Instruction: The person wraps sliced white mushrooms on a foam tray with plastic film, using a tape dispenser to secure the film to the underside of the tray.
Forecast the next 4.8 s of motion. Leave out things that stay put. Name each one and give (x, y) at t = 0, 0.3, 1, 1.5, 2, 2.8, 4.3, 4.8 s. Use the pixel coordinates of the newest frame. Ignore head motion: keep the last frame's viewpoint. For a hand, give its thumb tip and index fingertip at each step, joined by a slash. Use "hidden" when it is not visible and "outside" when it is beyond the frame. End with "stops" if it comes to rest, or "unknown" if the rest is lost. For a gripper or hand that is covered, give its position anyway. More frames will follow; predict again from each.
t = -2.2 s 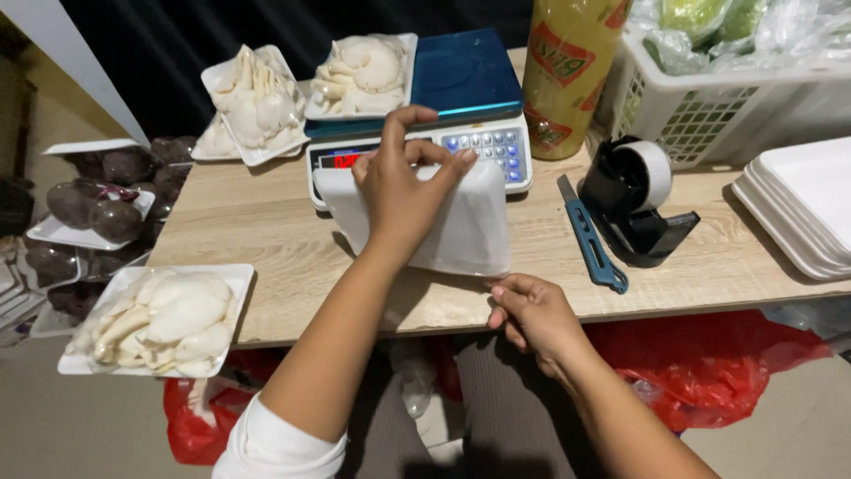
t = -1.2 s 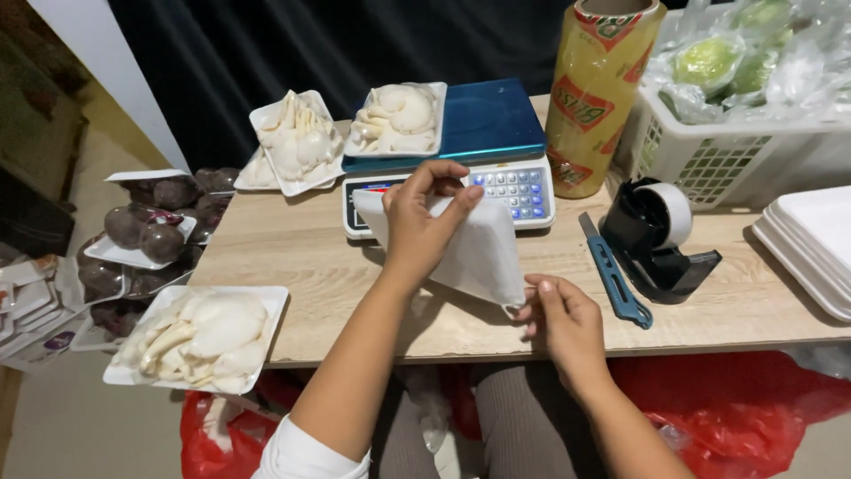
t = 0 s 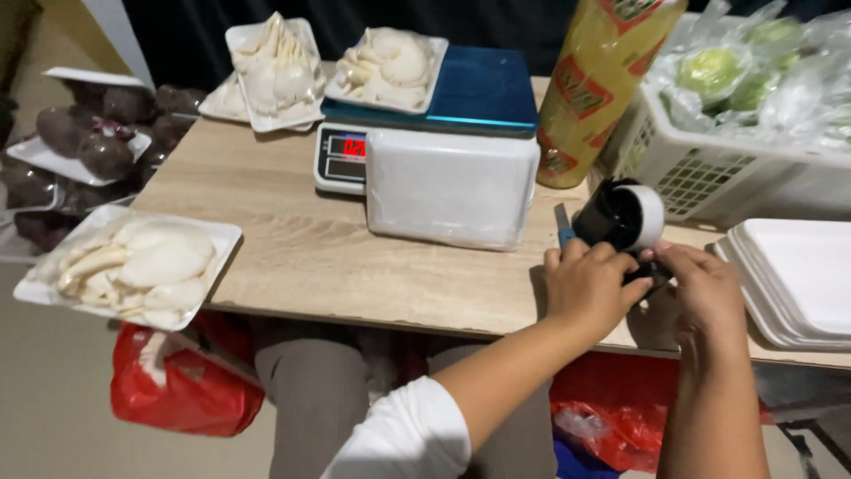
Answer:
left hand: (649, 284)/(632, 272) (646, 284)/(626, 275) (662, 280)/(659, 299) (658, 292)/(659, 298) (626, 288)/(625, 263) (370, 134)/(372, 130) (395, 171)/(395, 165) (415, 152)/(416, 157)
right hand: (661, 247)/(653, 248) (716, 303)/(699, 295) (680, 435)/(665, 429) unknown

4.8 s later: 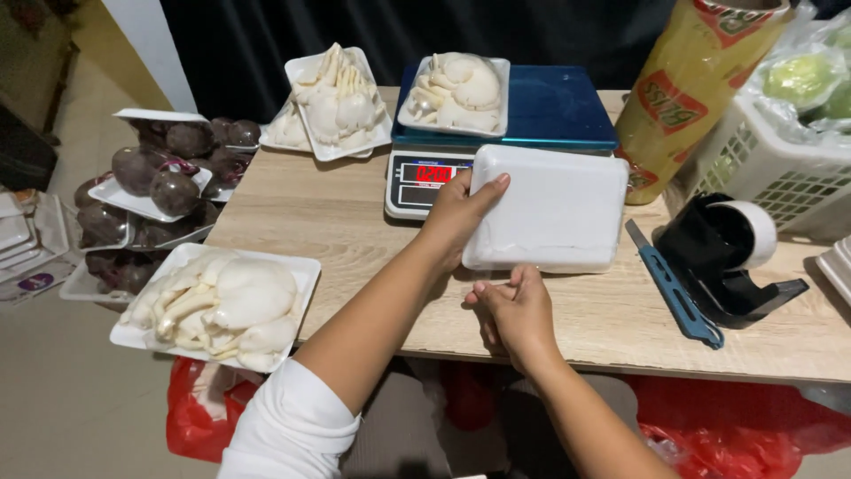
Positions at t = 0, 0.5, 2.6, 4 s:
film-wrapped foam tray of white mushrooms: (547, 210) (551, 208) (547, 87) (547, 87)
film-wrapped foam tray of white mushrooms: (217, 306) (217, 306) (212, 313) (504, 240)
left hand: (508, 176)/(500, 181) (517, 166)/(508, 176) (207, 351)/(199, 345) (763, 331)/(728, 296)
right hand: (477, 280)/(503, 276) (484, 272)/(510, 269) (604, 126)/(601, 106) (804, 270)/(768, 289)

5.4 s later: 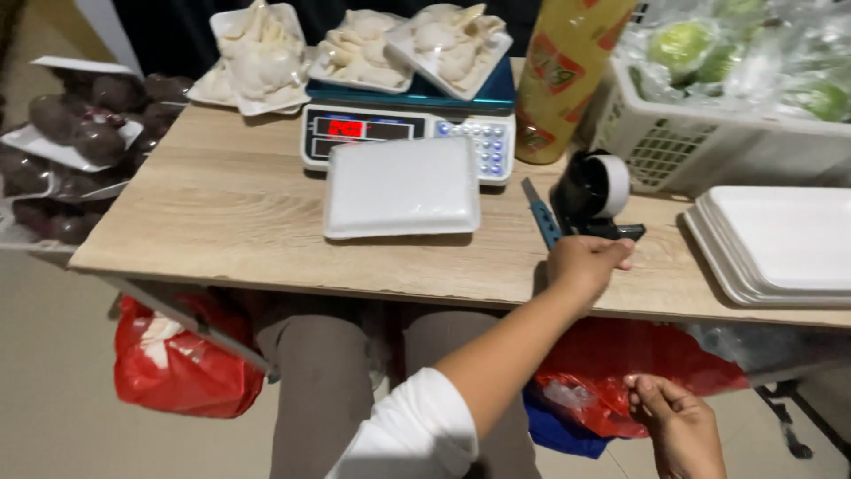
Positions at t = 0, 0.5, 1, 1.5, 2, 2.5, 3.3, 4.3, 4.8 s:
film-wrapped foam tray of white mushrooms: (402, 188) (402, 188) (411, 182) (411, 182) (408, 183) (402, 193) (390, 203) stops
left hand: (631, 242)/(630, 260) (574, 174)/(567, 170) (472, 116)/(468, 116) (462, 124)/(458, 125) (451, 121)/(432, 100) (463, 119)/(463, 123) (615, 241)/(596, 234) (636, 242)/(632, 255) (662, 256)/(658, 259)
right hand: (643, 380)/(631, 380) (587, 329)/(616, 290) (478, 236)/(497, 222) (468, 231)/(471, 223) (449, 231)/(454, 220) (469, 230)/(474, 211) (641, 219)/(641, 219) (644, 372)/(628, 375) (649, 366)/(634, 369)

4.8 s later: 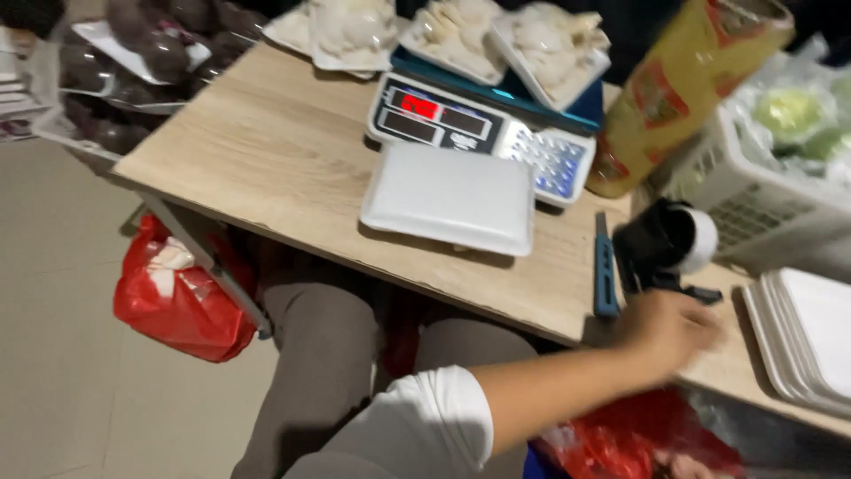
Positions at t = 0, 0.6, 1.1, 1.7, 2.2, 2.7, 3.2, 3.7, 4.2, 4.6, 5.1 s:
film-wrapped foam tray of white mushrooms: (449, 197) (449, 197) (449, 197) (449, 204) (455, 209) (452, 210) (455, 214) (459, 218) (457, 214) (458, 227) (412, 207)
left hand: (727, 332)/(718, 333) (373, 188)/(376, 190) (368, 140)/(372, 146) (374, 140)/(377, 153) (378, 147)/(356, 137) (365, 163)/(375, 157) (366, 176)/(376, 177) (387, 280)/(388, 194) (411, 271)/(440, 243) (422, 303)/(450, 275) (321, 97)/(335, 93)
right hand: (667, 437)/(647, 434) (411, 313)/(403, 324) (371, 276)/(365, 259) (368, 257)/(362, 240) (381, 266)/(368, 253) (388, 282)/(374, 271) (396, 281)/(380, 273) (407, 294)/(393, 284) (423, 281)/(416, 301) (442, 313)/(432, 317) (471, 334)/(469, 331)

